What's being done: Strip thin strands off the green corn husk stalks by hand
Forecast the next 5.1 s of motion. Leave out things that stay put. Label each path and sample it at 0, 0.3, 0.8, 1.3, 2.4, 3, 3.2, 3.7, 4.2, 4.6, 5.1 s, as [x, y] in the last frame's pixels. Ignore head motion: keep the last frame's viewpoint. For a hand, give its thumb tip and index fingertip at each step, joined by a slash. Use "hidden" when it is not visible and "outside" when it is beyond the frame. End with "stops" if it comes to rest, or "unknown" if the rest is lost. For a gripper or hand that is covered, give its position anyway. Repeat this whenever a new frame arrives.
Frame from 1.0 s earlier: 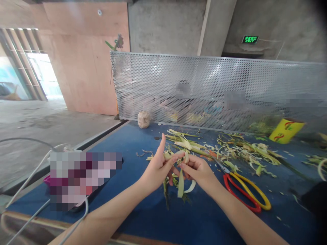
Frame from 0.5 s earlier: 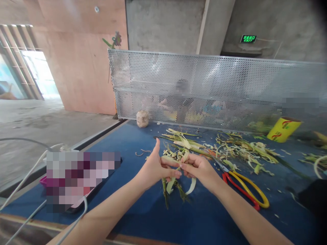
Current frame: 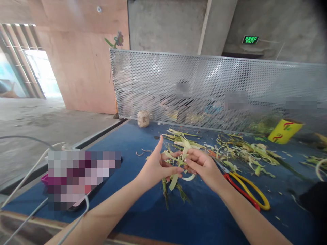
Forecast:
bunch of pale green corn husk strips: [181, 165] [181, 160] [180, 160] [179, 160] [180, 159] [181, 163] [180, 161] [172, 161] [175, 158] [180, 162] [178, 164]
left hand: [183, 170]/[160, 136] [184, 167]/[166, 138] [182, 166]/[164, 140] [178, 157]/[168, 147] [179, 162]/[168, 144] [182, 167]/[170, 143] [180, 166]/[169, 143] [169, 158]/[154, 137] [172, 161]/[154, 139] [178, 173]/[165, 141] [184, 174]/[168, 143]
right hand: [185, 159]/[181, 156] [181, 162]/[182, 155] [184, 164]/[181, 154] [182, 174]/[172, 170] [183, 163]/[182, 165] [182, 160]/[183, 166] [180, 162]/[181, 166] [172, 182]/[167, 179] [184, 160]/[178, 162] [186, 156]/[180, 157] [183, 163]/[177, 161]

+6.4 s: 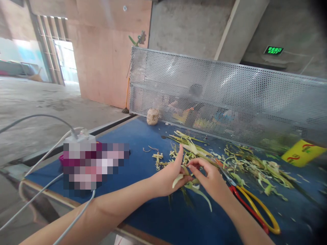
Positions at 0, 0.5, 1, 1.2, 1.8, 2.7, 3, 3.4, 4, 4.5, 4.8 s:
bunch of pale green corn husk strips: [187, 176] [186, 174] [184, 172] [185, 173] [184, 174] [188, 169] [187, 169] [184, 164] [185, 163] [185, 162] [181, 158]
left hand: [192, 179]/[182, 145] [191, 181]/[177, 144] [189, 182]/[177, 144] [189, 182]/[177, 144] [190, 175]/[172, 145] [189, 170]/[169, 147] [190, 169]/[171, 149] [187, 164]/[181, 158] [186, 162]/[183, 166] [184, 159]/[179, 154] [177, 152]/[172, 148]
right hand: [190, 167]/[189, 167] [191, 167]/[191, 169] [186, 172]/[185, 170] [188, 170]/[187, 169] [189, 173]/[191, 176] [195, 167]/[199, 172] [192, 171]/[196, 174] [186, 179]/[183, 164] [190, 170]/[193, 170] [193, 175]/[193, 176] [191, 192]/[195, 197]

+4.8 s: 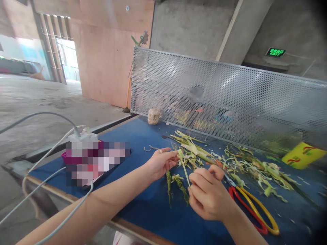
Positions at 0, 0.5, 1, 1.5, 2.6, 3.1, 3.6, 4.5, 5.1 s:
bunch of pale green corn husk strips: [181, 158] [183, 159] [189, 172] [194, 168] [185, 168] [190, 166] stops
left hand: [178, 152]/[173, 147] [185, 155]/[175, 144] [195, 169]/[182, 146] [199, 185]/[185, 148] [191, 171]/[178, 141] [191, 165]/[174, 140] [190, 163]/[178, 139] [191, 177]/[178, 134] [191, 175]/[180, 133]
right hand: [191, 191]/[195, 196] [190, 196]/[191, 200] [192, 164]/[191, 167] [196, 162]/[198, 166] [189, 174]/[188, 178] [199, 171]/[204, 178] [187, 169]/[190, 159] [188, 171]/[191, 178] [188, 174]/[191, 175]

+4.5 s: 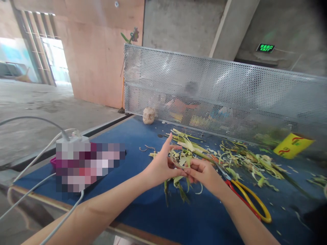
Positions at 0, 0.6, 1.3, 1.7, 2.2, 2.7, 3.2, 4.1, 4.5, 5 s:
bunch of pale green corn husk strips: [184, 166] [185, 165] [187, 167] [187, 165] [187, 165] [186, 166] [185, 161] [187, 156] [180, 161] [183, 163]
left hand: [186, 175]/[172, 133] [185, 173]/[173, 132] [187, 177]/[177, 135] [186, 172]/[178, 138] [180, 165]/[172, 131] [179, 164]/[173, 131] [180, 151]/[165, 143] [187, 159]/[169, 138] [178, 151]/[169, 142] [188, 162]/[169, 146]
right hand: [183, 169]/[186, 175] [183, 172]/[186, 173] [190, 161]/[188, 172] [187, 165]/[188, 172] [190, 160]/[190, 169] [184, 169]/[191, 173] [190, 158]/[185, 160] [185, 162]/[182, 161] [183, 162]/[181, 166] [187, 159]/[187, 163]

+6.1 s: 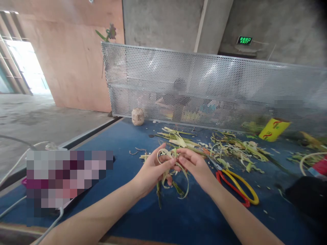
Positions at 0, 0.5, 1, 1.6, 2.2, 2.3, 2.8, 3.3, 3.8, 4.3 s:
left hand: [177, 160]/[165, 143] [177, 163]/[158, 136] [174, 159]/[160, 142] [174, 161]/[158, 145] [176, 162]/[159, 136] [175, 163]/[159, 136] [171, 157]/[156, 135] [173, 155]/[154, 136] [171, 154]/[164, 147] [177, 163]/[166, 149]
right hand: [177, 157]/[174, 154] [178, 166]/[174, 156] [180, 163]/[176, 156] [176, 171]/[170, 170] [174, 158]/[178, 161] [173, 159]/[174, 162] [178, 155]/[181, 161] [182, 151]/[184, 160] [179, 154]/[178, 158] [180, 161]/[181, 159]

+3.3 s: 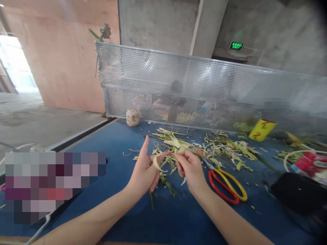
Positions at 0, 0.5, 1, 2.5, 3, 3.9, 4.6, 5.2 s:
bunch of pale green corn husk strips: [168, 159] [167, 159] [166, 165] [160, 160] [165, 166] [166, 165] [169, 168] [172, 168]
left hand: [166, 156]/[148, 137] [165, 155]/[158, 149] [170, 164]/[160, 150] [159, 158]/[140, 135] [164, 174]/[153, 140] [163, 164]/[149, 140] [169, 176]/[159, 143] [170, 170]/[160, 145]
right hand: [175, 153]/[177, 161] [172, 155]/[172, 159] [173, 162]/[175, 160] [163, 175]/[165, 185] [170, 168]/[165, 167] [170, 168]/[171, 169] [174, 160]/[166, 161] [168, 164]/[174, 168]

